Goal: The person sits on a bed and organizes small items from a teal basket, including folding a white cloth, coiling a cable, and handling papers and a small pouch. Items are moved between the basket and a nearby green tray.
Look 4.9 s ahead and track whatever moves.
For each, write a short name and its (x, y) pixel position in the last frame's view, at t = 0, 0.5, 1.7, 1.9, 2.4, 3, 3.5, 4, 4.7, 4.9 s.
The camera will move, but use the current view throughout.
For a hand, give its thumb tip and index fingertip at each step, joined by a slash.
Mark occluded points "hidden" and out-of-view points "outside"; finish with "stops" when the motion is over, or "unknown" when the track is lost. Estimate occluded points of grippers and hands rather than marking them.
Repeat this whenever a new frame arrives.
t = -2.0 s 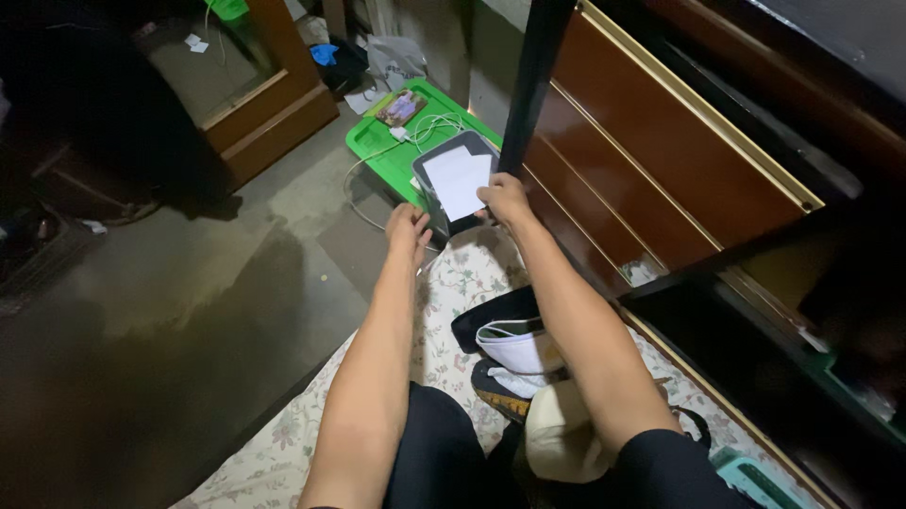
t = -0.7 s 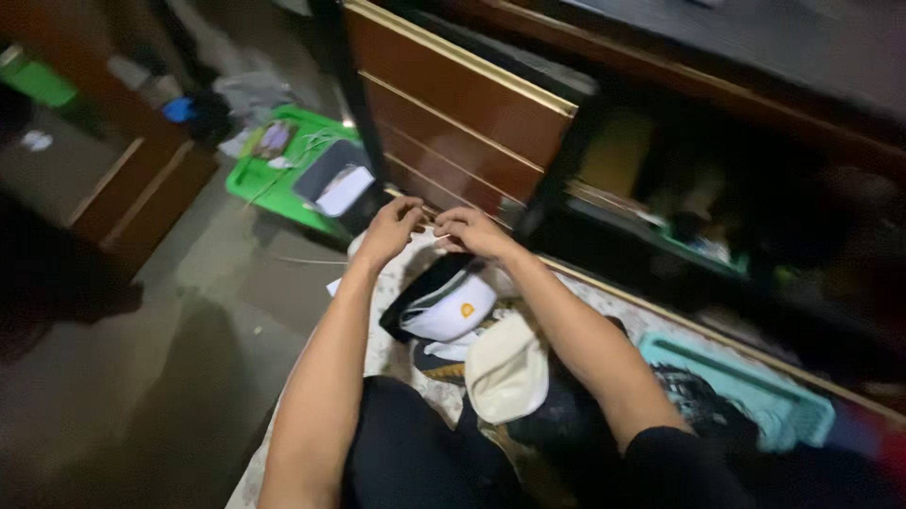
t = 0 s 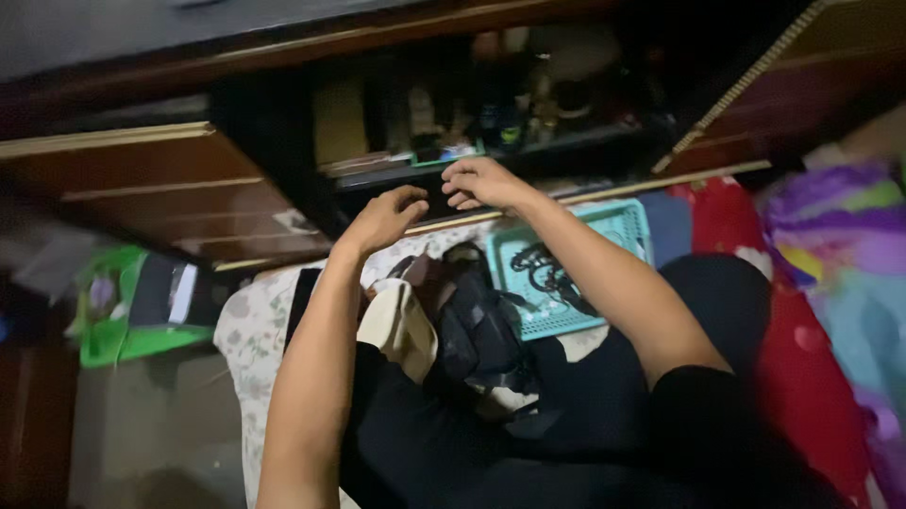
thin black cable: (545, 271) (545, 271) (569, 253) (570, 245) (574, 187) (576, 190) (576, 152) (577, 153) (592, 137) (578, 131)
left hand: (424, 206)/(423, 194) (453, 205)/(457, 202) (548, 257)/(551, 255) (551, 257)/(553, 252) (616, 212)/(619, 211) (607, 184)/(602, 190) (588, 122)/(589, 138) (587, 112)/(586, 132) (660, 121)/(665, 131) (610, 104)/(614, 114)
right hand: (452, 178)/(445, 177) (594, 177)/(586, 171) (624, 220)/(620, 220) (632, 204)/(632, 201) (682, 148)/(674, 135) (649, 196)/(659, 137) (695, 149)/(685, 138) (705, 185)/(700, 177) (650, 156)/(650, 148) (665, 142)/(666, 135)

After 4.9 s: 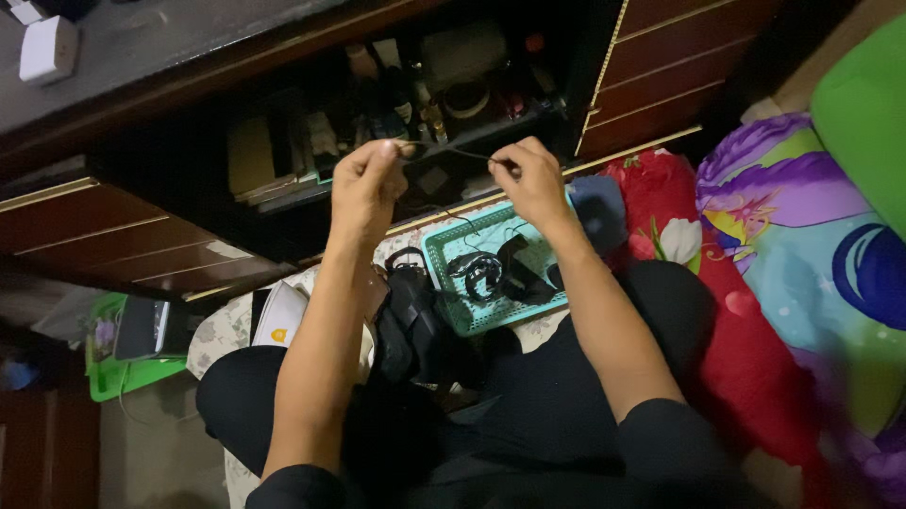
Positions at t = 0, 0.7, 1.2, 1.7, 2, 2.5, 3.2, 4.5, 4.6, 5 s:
thin black cable: (456, 153) (441, 149) (451, 144) (458, 193) (482, 173) (469, 160) (396, 149) (420, 186) (417, 185) (377, 174)
left hand: (389, 144)/(406, 150) (300, 154)/(322, 159) (245, 177)/(266, 181) (377, 159)/(393, 164) (452, 211)/(453, 213) (446, 177)/(464, 190) (304, 153)/(317, 125) (382, 192)/(421, 183) (362, 184)/(408, 176) (320, 169)/(350, 146)
right hand: (489, 163)/(491, 156) (532, 135)/(544, 161) (608, 104)/(585, 114) (530, 152)/(531, 168) (524, 152)/(519, 165) (492, 150)/(489, 161) (465, 180)/(471, 174) (444, 181)/(445, 175) (445, 188)/(443, 180) (449, 210)/(448, 203)

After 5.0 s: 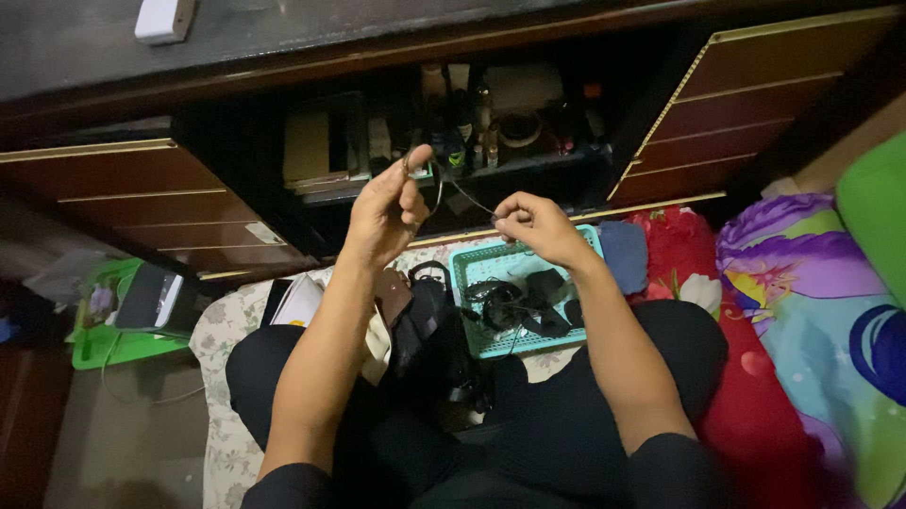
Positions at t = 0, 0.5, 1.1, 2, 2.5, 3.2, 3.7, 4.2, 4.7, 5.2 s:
thin black cable: (442, 181) (463, 214) (497, 222) (473, 197) (422, 177) (483, 218) (487, 223) (428, 166) (425, 192) (481, 223)
left hand: (396, 167)/(425, 150) (443, 188)/(459, 174) (478, 224)/(502, 232) (431, 191)/(469, 180) (377, 160)/(394, 136) (472, 222)/(492, 209) (467, 223)/(498, 223) (376, 163)/(409, 144) (387, 164)/(402, 134) (470, 225)/(493, 216)
right hand: (499, 226)/(498, 219) (476, 249)/(480, 241) (505, 214)/(499, 200) (506, 203)/(498, 196) (497, 217)/(500, 213) (501, 226)/(500, 222) (515, 202)/(511, 200) (523, 194)/(526, 191) (473, 254)/(478, 253) (494, 224)/(498, 221)

